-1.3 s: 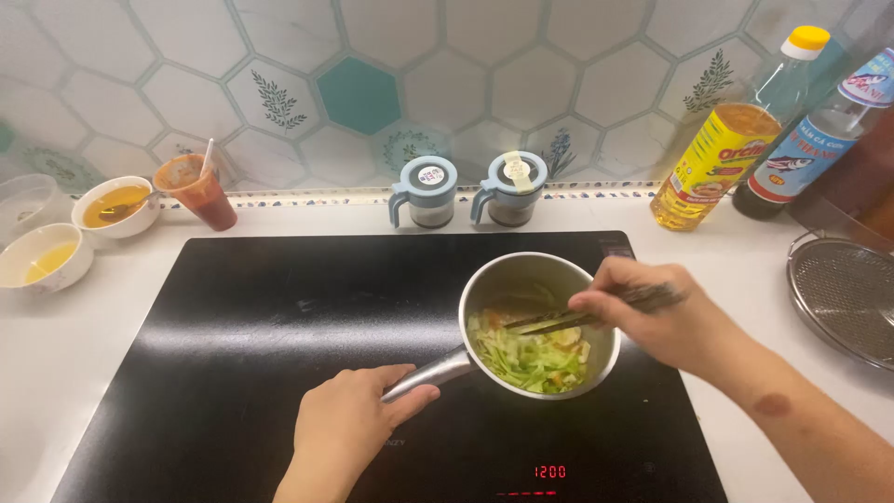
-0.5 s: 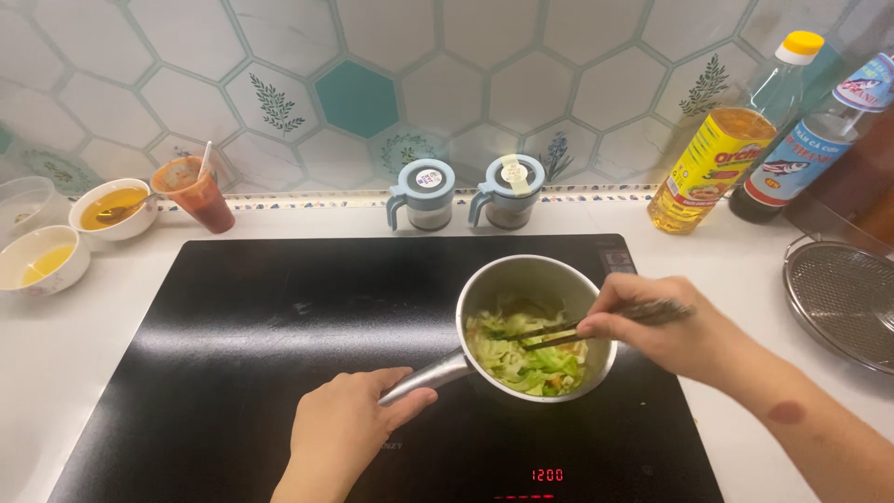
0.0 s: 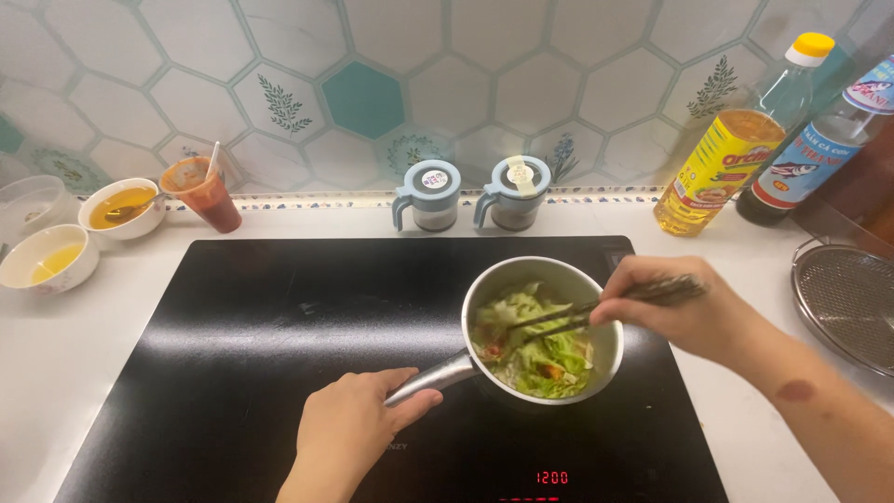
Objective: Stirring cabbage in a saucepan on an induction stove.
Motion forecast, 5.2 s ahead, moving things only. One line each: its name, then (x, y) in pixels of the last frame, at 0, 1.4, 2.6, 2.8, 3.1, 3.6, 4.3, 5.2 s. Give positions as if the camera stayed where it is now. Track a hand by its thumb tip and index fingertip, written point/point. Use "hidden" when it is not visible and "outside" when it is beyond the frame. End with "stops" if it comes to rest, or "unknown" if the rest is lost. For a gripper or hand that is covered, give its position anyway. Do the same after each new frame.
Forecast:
pair of dark wooden chopsticks: (608, 307) (639, 329) (627, 348) (646, 296) (609, 334) (594, 306) (559, 332) (598, 329)
right hand: (604, 311)/(608, 312) (616, 296)/(628, 318) (601, 322)/(620, 343) (634, 280)/(632, 286) (597, 326)/(613, 335) (584, 305)/(584, 304) (550, 330)/(559, 330) (586, 326)/(586, 329)

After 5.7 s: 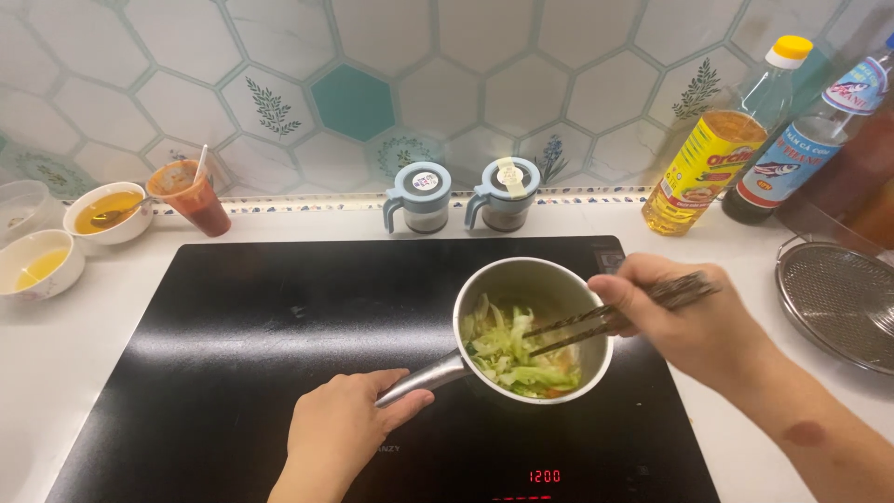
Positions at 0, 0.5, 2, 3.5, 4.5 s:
pair of dark wooden chopsticks: (620, 314) (606, 297) (558, 329) (620, 289) (616, 328)
right hand: (601, 285)/(604, 306) (593, 301)/(602, 297) (550, 334)/(559, 332) (609, 271)/(625, 285) (602, 297)/(604, 312)

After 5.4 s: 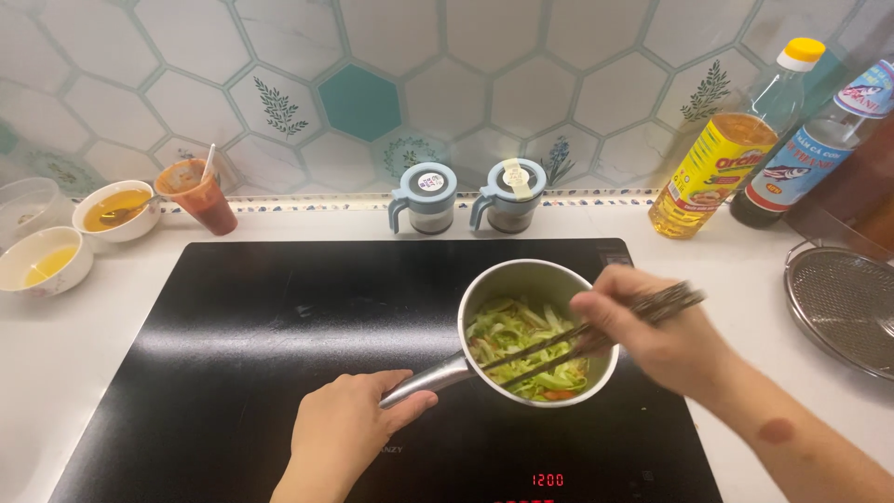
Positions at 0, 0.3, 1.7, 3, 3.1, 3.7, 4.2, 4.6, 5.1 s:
pair of dark wooden chopsticks: (595, 337) (600, 297) (624, 314) (607, 331) (634, 318) (636, 290) (616, 312) (606, 309) (595, 319)
right hand: (583, 305)/(581, 319) (587, 294)/(590, 295) (583, 299)/(623, 315) (589, 333)/(602, 327) (608, 309)/(630, 319) (618, 293)/(627, 293) (607, 270)/(614, 296) (594, 301)/(601, 305) (579, 293)/(583, 310)

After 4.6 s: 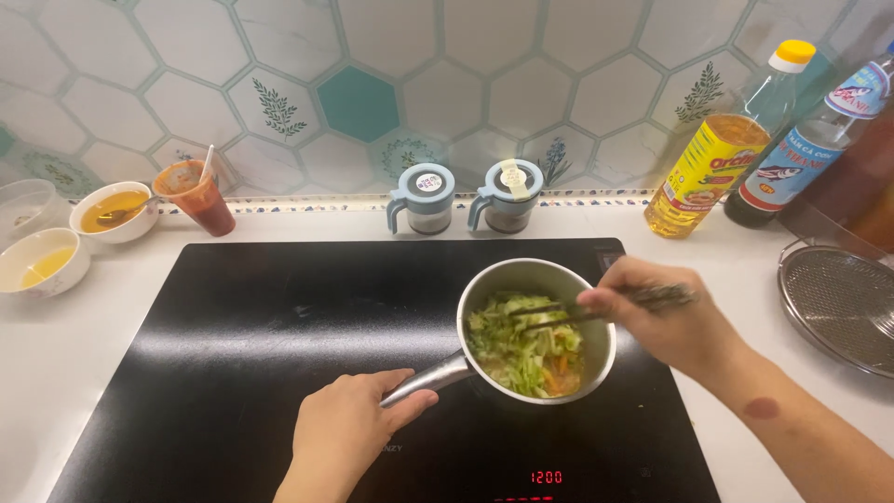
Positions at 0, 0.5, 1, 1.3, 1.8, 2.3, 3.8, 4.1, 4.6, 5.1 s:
pair of dark wooden chopsticks: (603, 307) (592, 317) (615, 279) (576, 327) (614, 289) (565, 318) (611, 315) (622, 297) (617, 321) (619, 287)
right hand: (592, 300)/(599, 304) (577, 292)/(581, 309) (596, 268)/(600, 273) (563, 315)/(567, 324) (596, 285)/(599, 287) (562, 315)/(561, 316) (601, 289)/(600, 304) (603, 291)/(604, 297) (608, 279)/(612, 307) (604, 288)/(613, 285)

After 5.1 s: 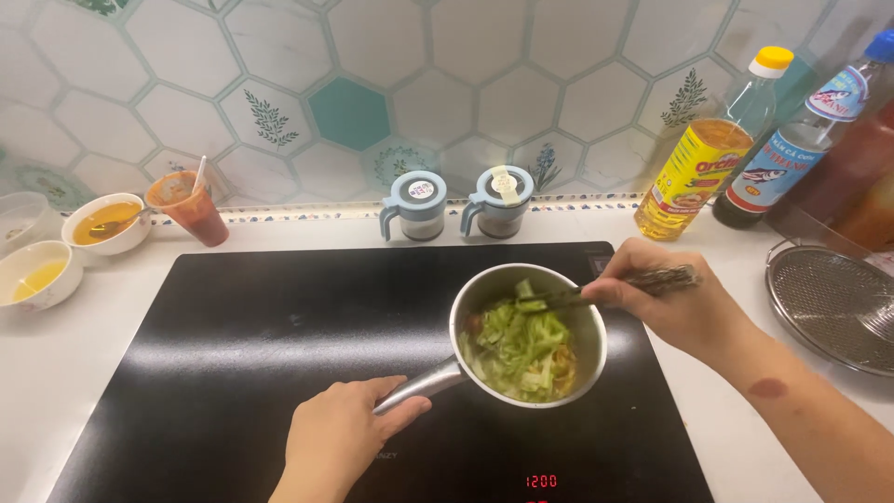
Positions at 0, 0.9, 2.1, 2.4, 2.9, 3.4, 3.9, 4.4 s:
pair of dark wooden chopsticks: (609, 289) (601, 282) (562, 328) (557, 332) (573, 321) (564, 345) (578, 328) (609, 296)
right hand: (595, 290)/(603, 287) (586, 280)/(595, 281) (545, 314)/(556, 323) (544, 328)/(551, 332) (564, 305)/(571, 314) (553, 344)/(557, 341) (562, 323)/(567, 328) (589, 289)/(596, 293)

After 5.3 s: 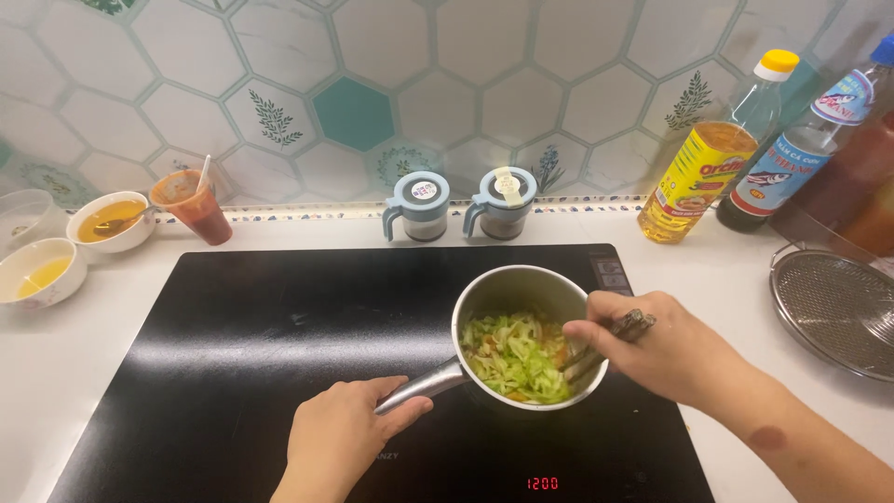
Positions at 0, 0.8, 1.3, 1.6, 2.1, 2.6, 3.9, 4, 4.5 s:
pair of dark wooden chopsticks: (606, 347) (618, 294) (616, 334) (618, 300) (611, 337) (604, 300) (579, 342) (566, 346) (559, 330)
right hand: (565, 329)/(593, 333) (604, 305)/(611, 297) (597, 317)/(616, 325) (615, 291)/(621, 295) (599, 311)/(607, 326) (590, 294)/(599, 297) (569, 325)/(572, 331) (552, 345)/(563, 345) (546, 332)/(554, 330)

